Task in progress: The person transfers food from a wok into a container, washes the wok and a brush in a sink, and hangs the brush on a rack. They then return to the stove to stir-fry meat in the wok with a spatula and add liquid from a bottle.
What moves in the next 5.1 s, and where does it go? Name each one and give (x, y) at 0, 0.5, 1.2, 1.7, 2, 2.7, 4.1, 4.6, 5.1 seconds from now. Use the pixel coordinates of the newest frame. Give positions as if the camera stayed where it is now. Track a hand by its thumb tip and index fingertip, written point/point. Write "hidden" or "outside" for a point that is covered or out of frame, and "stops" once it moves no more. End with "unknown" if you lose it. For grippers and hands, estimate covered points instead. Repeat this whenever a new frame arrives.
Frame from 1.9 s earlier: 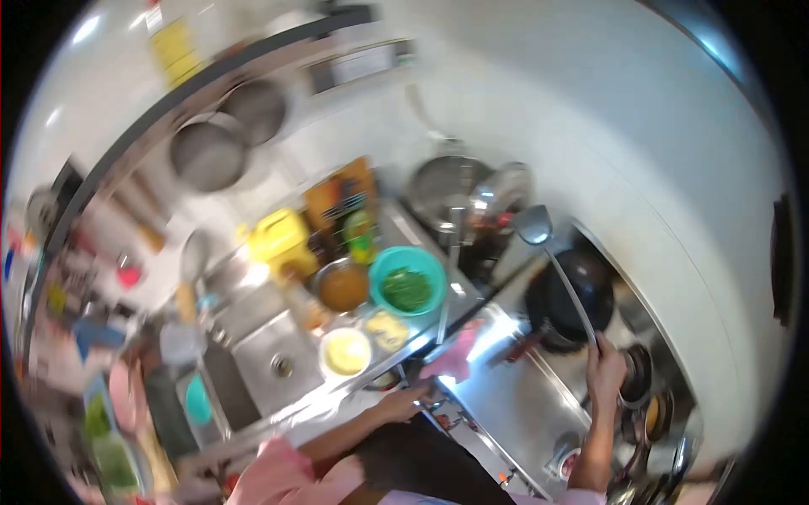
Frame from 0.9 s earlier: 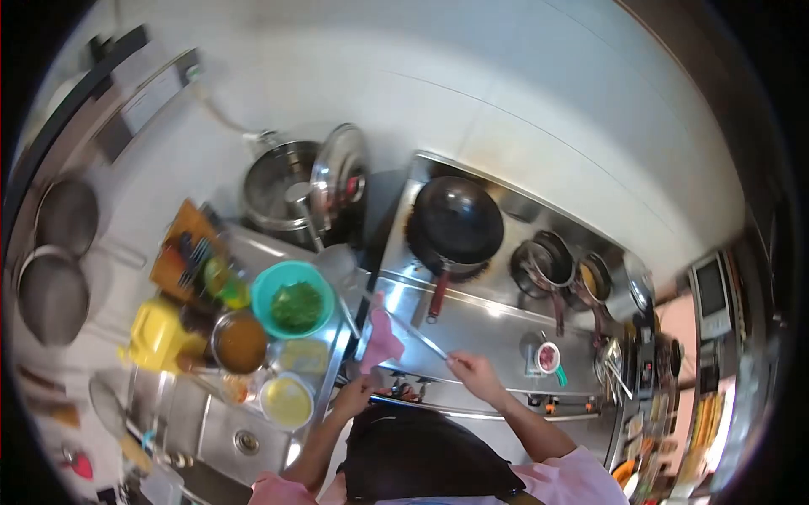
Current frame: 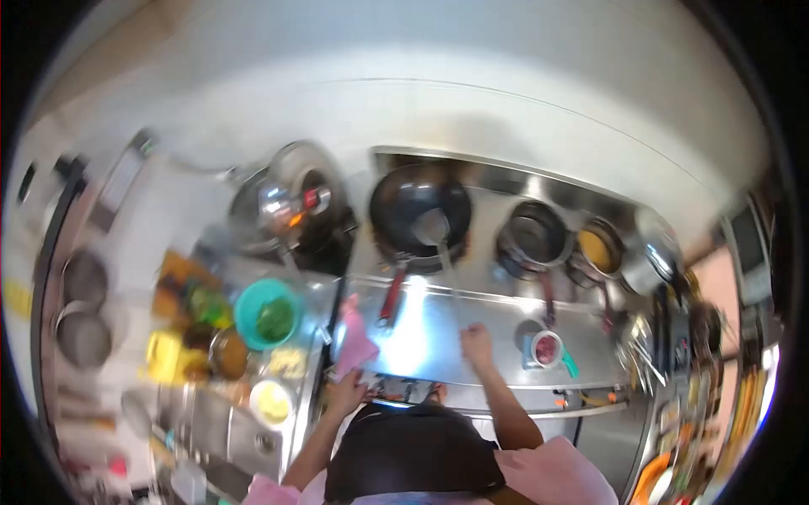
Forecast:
long metal spatula: (447, 268) (441, 260) (333, 282) (242, 344) (243, 367) (389, 282) (318, 316) (332, 285) (441, 246)
small metal ladle: hidden hidden (197, 375) (174, 372) (176, 367) (325, 249) (251, 290) (205, 368) hidden
left hand: (365, 385)/(360, 372) (259, 380)/(248, 383) (220, 388)/(225, 381) (201, 401)/(204, 391) (197, 394)/(203, 387) (306, 272)/(316, 267) (257, 329)/(265, 322) (226, 385)/(226, 381) (340, 347)/(345, 346)
right hand: (465, 331)/(468, 330) (464, 315)/(464, 314) (388, 338)/(385, 328) (292, 368)/(287, 358) (286, 383)/(283, 375) (432, 331)/(428, 324) (366, 349)/(364, 354) (379, 326)/(375, 315) (480, 265)/(479, 269)

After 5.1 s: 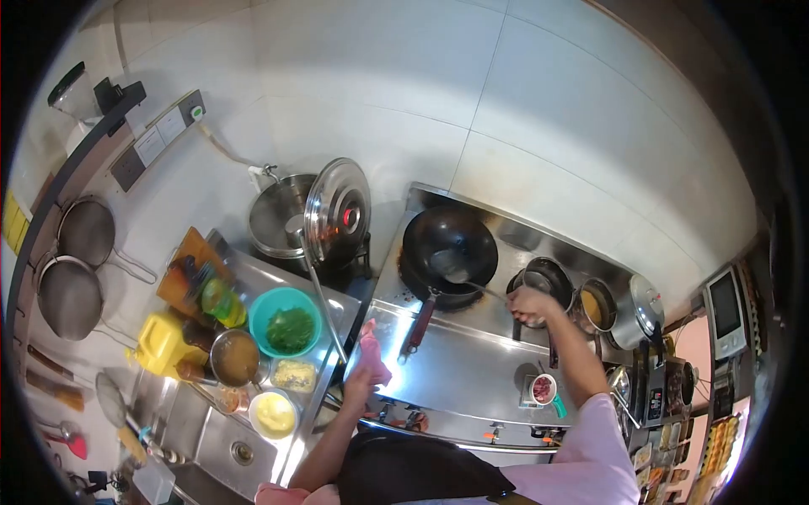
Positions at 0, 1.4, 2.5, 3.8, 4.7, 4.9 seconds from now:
long metal spatula: (478, 287) (516, 292) (492, 290) (478, 281) (479, 285) (466, 287)
small white bowl: (542, 389) (531, 390) (439, 273) (387, 266) (427, 374) (435, 371)
raw meat slices: (542, 389) (529, 391) (439, 272) (454, 263) (446, 262) (444, 262)
left hand: (368, 368)/(371, 367) (520, 394)/(518, 383) (433, 269)/(423, 267) (372, 267)/(371, 262) (418, 370)/(414, 366) (425, 373)/(424, 366)
right hand: (511, 308)/(508, 311) (531, 310)/(532, 314) (504, 337)/(503, 342) (496, 314)/(493, 308) (502, 326)/(498, 315) (487, 324)/(483, 310)

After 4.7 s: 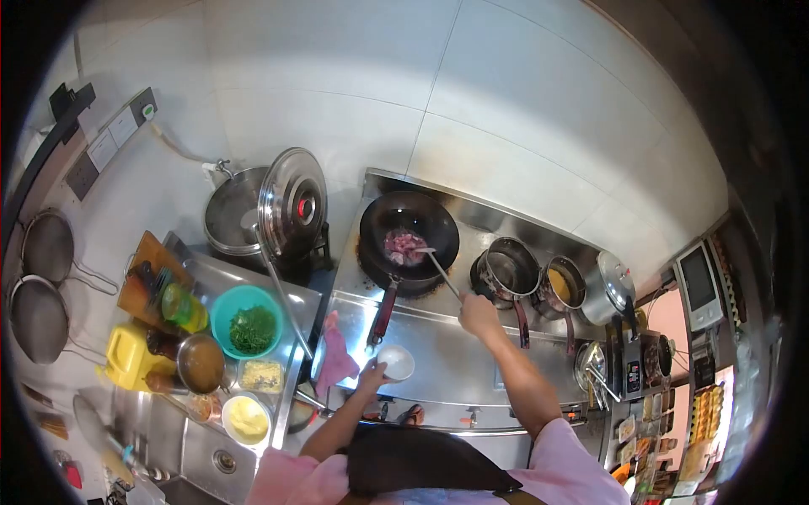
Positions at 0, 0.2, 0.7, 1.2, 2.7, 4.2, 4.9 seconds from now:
long metal spatula: (440, 269) (427, 272) (427, 268) (440, 279) (501, 272) (494, 304) (459, 293)
black wok with red handle: (408, 237) (408, 237) (408, 237) (408, 237) (420, 252) (420, 237) (403, 237)
raw meat slices: (404, 247) (402, 247) (403, 245) (422, 249) (466, 271) (448, 268) (424, 253)
left hand: (386, 360)/(382, 356) (393, 363)/(392, 356) (392, 372)/(392, 365) (355, 397)/(354, 392) (457, 284)/(458, 294) (430, 328)/(425, 329) (423, 330)/(418, 331)
right hand: (467, 309)/(463, 299) (452, 308)/(447, 294) (447, 305)/(444, 293) (460, 319)/(456, 309) (509, 336)/(508, 320) (501, 346)/(501, 328) (476, 346)/(474, 333)

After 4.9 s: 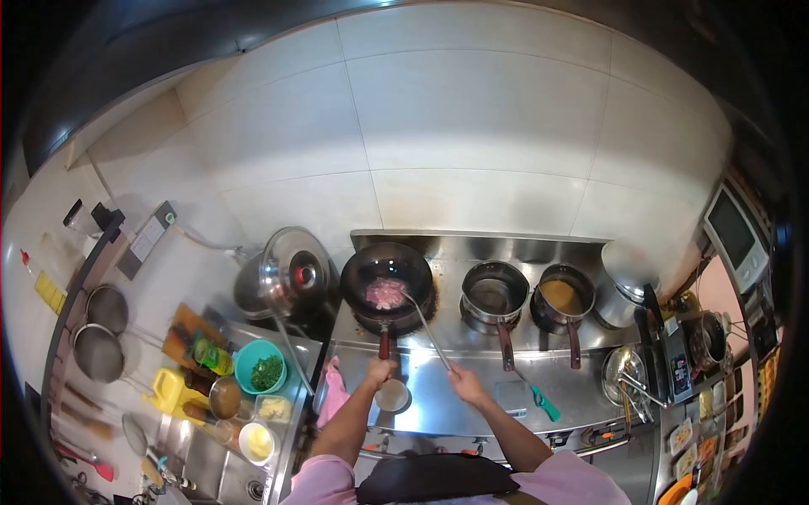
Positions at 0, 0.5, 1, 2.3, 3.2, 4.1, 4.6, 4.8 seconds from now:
raw meat slices: (386, 294) (393, 293) (393, 294) (377, 291) (401, 300) (388, 292) (395, 294) (397, 294)
left hand: (396, 363)/(390, 364) (388, 367)/(380, 366) (390, 364)/(382, 365) (385, 365)/(384, 363) (393, 347)/(387, 351) (392, 368)/(385, 369) (383, 371)/(376, 368) (382, 369)/(375, 367)

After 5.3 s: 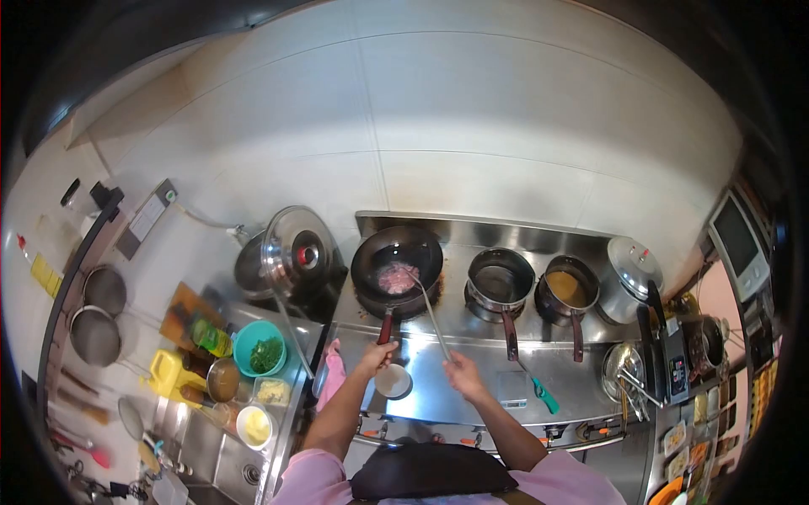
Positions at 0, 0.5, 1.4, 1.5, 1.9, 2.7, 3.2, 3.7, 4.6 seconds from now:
long metal spatula: (430, 312) (420, 318) (394, 289) (398, 288) (401, 288) (400, 286) (382, 286) (405, 286) (393, 292)
black wok with red handle: (397, 268) (383, 270) (369, 267) (371, 266) (373, 264) (383, 264) stops
left hand: (397, 344)/(391, 349) (360, 399)/(362, 403) (374, 341)/(368, 345) (373, 343)/(367, 345) (369, 342)/(362, 344) (372, 344)/(365, 348) (375, 343)/(369, 347) stops
right hand: (444, 363)/(446, 352) (435, 368)/(434, 372) (422, 293)/(430, 301) (428, 283)/(436, 289) (425, 312)/(431, 311) (438, 307)/(434, 312) (388, 315)/(395, 312) (423, 315)/(423, 320) (413, 320)/(413, 326)

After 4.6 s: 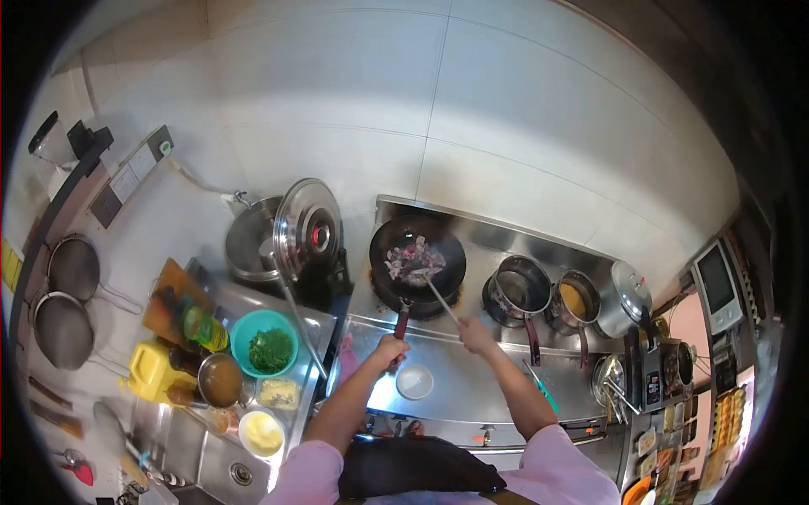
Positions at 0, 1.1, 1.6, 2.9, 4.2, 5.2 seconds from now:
long metal spatula: (437, 294) (425, 286) (434, 299) (441, 292) (483, 300) (454, 263)
raw meat slices: (415, 261) (411, 270) (403, 266) (415, 267) (442, 269) (409, 256)
translucent squeeze bottle: hidden hidden hidden (111, 170) (358, 278) hidden
left hand: (411, 348)/(404, 351) (410, 341)/(403, 345) (231, 346)/(227, 336) (125, 176)/(99, 162) (362, 301)/(344, 275) unknown
right hand: (458, 325)/(454, 330) (439, 310)/(435, 317) (459, 327)/(457, 327) (447, 318)/(448, 321) (507, 328)/(505, 328) (467, 265)/(470, 268)

